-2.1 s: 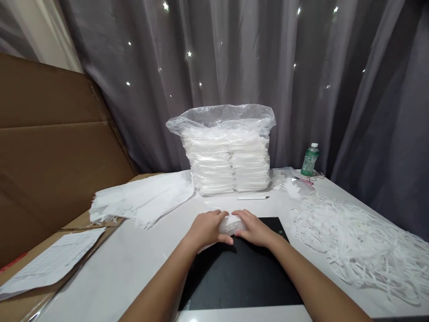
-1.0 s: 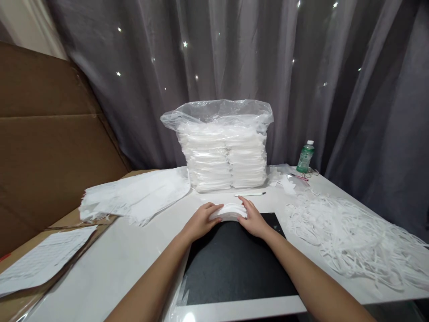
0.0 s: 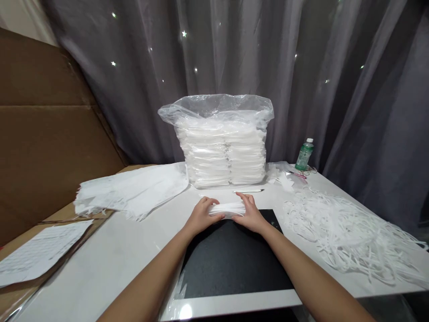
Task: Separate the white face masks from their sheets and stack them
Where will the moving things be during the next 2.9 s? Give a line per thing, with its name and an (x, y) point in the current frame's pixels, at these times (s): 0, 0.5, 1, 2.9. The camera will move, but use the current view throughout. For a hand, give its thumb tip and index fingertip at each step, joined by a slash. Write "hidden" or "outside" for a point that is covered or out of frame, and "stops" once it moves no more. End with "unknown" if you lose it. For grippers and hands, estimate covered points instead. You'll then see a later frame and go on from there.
small stack of white masks: (227, 208) (229, 209) (227, 210) (227, 120)
left hand: (223, 215)/(219, 204) (224, 213)/(219, 204) (225, 216)/(220, 209) (208, 131)/(207, 137)
right hand: (233, 218)/(235, 194) (234, 217)/(243, 187) (232, 221)/(234, 196) (216, 116)/(217, 117)

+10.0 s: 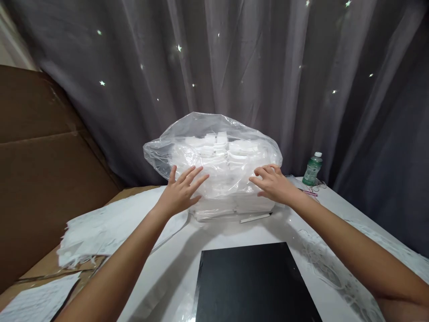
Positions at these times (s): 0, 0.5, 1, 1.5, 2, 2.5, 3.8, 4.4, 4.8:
clear plastic bag of stacked masks: (223, 170) (228, 164) (225, 172) (226, 167) (235, 169) stops
white craft knife: (255, 217) (255, 217) (255, 217) (255, 217) (255, 217) (255, 217) (256, 228) (265, 228) (258, 235)
patterned white mask sheet: hidden hidden hidden hidden (145, 219) (142, 224) (141, 220) (225, 279) (225, 292)
left hand: (199, 192)/(208, 178) (201, 123)/(204, 124) (217, 150)/(210, 148) (189, 181)/(190, 172) (168, 228)/(166, 216) (156, 235)/(156, 231) (150, 161)/(153, 162) (194, 243)/(189, 249) (191, 243)/(188, 251)
right hand: (259, 189)/(253, 183) (260, 114)/(254, 118) (235, 150)/(242, 152) (255, 148)/(251, 152) (231, 251)/(226, 257) (228, 273)/(220, 276) (251, 224)/(246, 226) (252, 220)/(251, 224) (242, 237)/(248, 236)

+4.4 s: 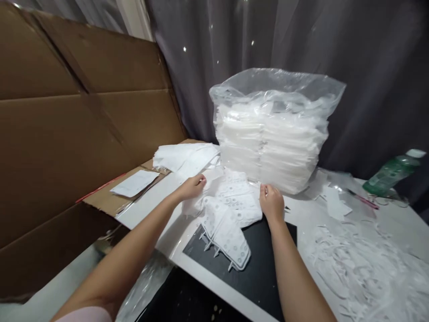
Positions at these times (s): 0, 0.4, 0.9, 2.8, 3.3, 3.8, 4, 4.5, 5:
white craft knife: (273, 199) (261, 200) (262, 199) (293, 211) (297, 256) (301, 308) (260, 258) (245, 302) (252, 286)
patterned white mask sheet: (225, 215) (222, 221) (225, 226) (242, 228) (242, 228) (242, 228) (243, 219) (234, 222) (233, 224)
right hand: (262, 186)/(261, 191) (248, 196)/(255, 199) (253, 194)/(258, 198) (284, 207)/(291, 224) unknown

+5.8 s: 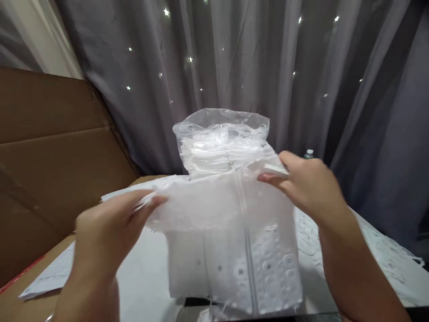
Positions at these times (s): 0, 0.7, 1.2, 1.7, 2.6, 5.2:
clear plastic bag of stacked masks: (225, 145) (225, 145) (225, 145) (225, 145) (224, 152) (226, 156)
white craft knife: (276, 170) (295, 240) (305, 272) (296, 263) (292, 255) hidden
left hand: (165, 199)/(158, 196) (225, 225)/(222, 212) (223, 225)/(215, 213) (240, 218)/(233, 205) (220, 165)/(213, 153) (208, 204)/(202, 198)
right hand: (255, 176)/(280, 178) (289, 226)/(278, 234) (292, 253)/(285, 250) (288, 246)/(281, 238) (285, 243)/(280, 240) unknown

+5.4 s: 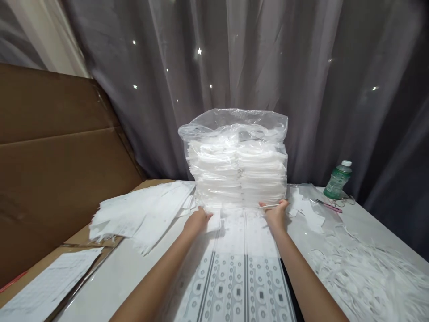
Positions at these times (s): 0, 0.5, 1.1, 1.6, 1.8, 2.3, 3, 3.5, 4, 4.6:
white craft knife: (271, 207) (269, 210) (264, 203) (262, 207) (262, 206) (261, 206) (266, 206) (241, 223) (234, 238) (232, 235)
patterned white mask sheet: (233, 267) (237, 269) (233, 256) (232, 254) (232, 256) (233, 256) (236, 258) (227, 261) (223, 258) (222, 258)
left hand: (211, 216)/(208, 212) (216, 204)/(213, 201) (215, 205)/(212, 201) (217, 191)/(214, 188) (214, 198)/(208, 194) (233, 206)/(231, 202) (232, 205)/(230, 200) (218, 202)/(216, 199) (218, 201)/(217, 198) (216, 204)/(213, 203)
right hand: (263, 202)/(278, 201) (264, 206)/(273, 201) (265, 199)/(271, 194) (260, 202)/(267, 199) (259, 201)/(267, 200) (260, 201)/(267, 199) (263, 201)/(270, 199) (238, 213)/(238, 210) (225, 240)/(228, 226) (226, 227)/(226, 215)

